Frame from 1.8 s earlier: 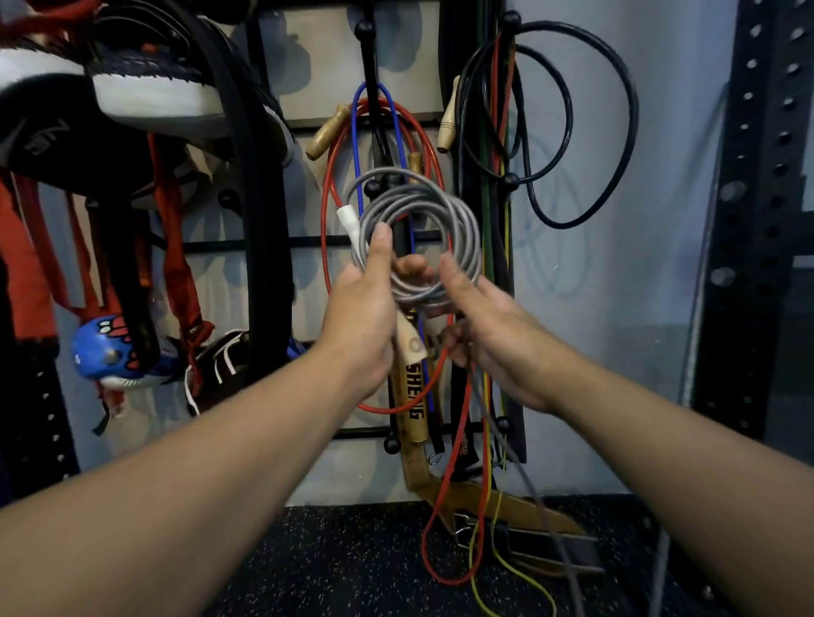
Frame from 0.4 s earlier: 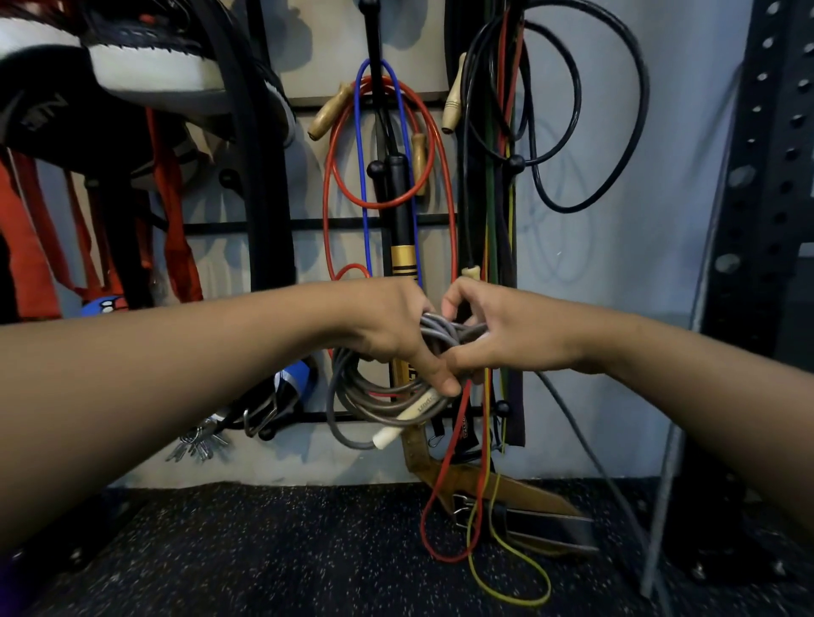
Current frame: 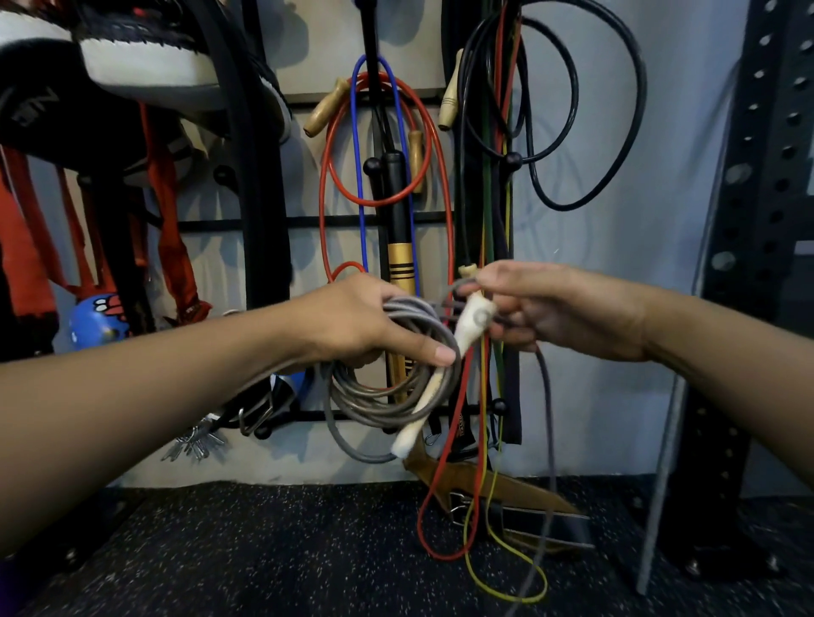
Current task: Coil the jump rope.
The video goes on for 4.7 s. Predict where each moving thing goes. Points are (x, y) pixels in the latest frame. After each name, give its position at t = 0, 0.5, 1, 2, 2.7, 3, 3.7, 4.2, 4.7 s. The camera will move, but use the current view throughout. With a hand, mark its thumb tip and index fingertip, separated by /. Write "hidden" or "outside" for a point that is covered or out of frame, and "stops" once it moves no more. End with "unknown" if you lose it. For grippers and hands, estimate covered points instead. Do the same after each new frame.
grey jump rope with white handle: (394, 369) (385, 261) (417, 290) (402, 307) (392, 222) (393, 217) (366, 222) (440, 247) (414, 359)
left hand: (450, 357)/(434, 348) (367, 213)/(360, 246) (418, 292)/(296, 242) (405, 265)/(386, 301) (362, 218)/(420, 232) (362, 212)/(427, 221) (354, 226)/(415, 243) (419, 276)/(361, 254) (446, 311)/(494, 238)
right hand: (475, 285)/(461, 309) (418, 254)/(414, 280) (431, 277)/(429, 312) (515, 277)/(527, 318) (470, 244)/(437, 266) (451, 238)/(426, 254) (416, 241)/(390, 267) (455, 264)/(460, 284) (437, 329)/(454, 314)

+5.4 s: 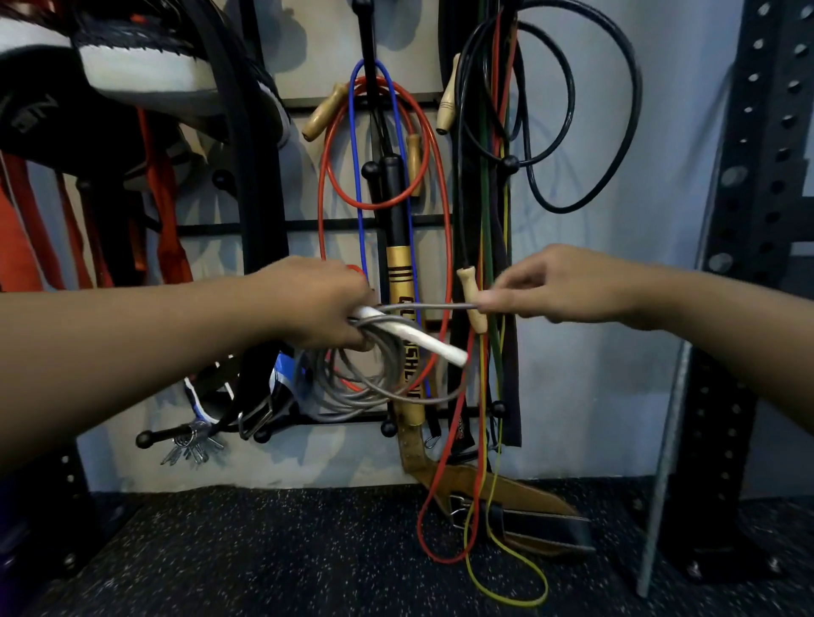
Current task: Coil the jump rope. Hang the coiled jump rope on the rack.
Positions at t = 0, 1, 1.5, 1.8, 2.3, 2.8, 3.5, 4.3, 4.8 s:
grey jump rope with white handle: (362, 360) (409, 307) (418, 362) (419, 365) (405, 283) outside outside outside (373, 85)
left hand: (372, 343)/(362, 333) (405, 308)/(407, 315) (409, 333)/(418, 237) (403, 338)/(411, 333) (394, 248)/(406, 230) outside outside outside (357, 70)/(363, 64)
right hand: (470, 295)/(482, 321) (416, 289)/(412, 302) (403, 329)/(413, 339) (402, 328)/(400, 334) (413, 241)/(405, 250) outside outside outside (382, 89)/(388, 98)

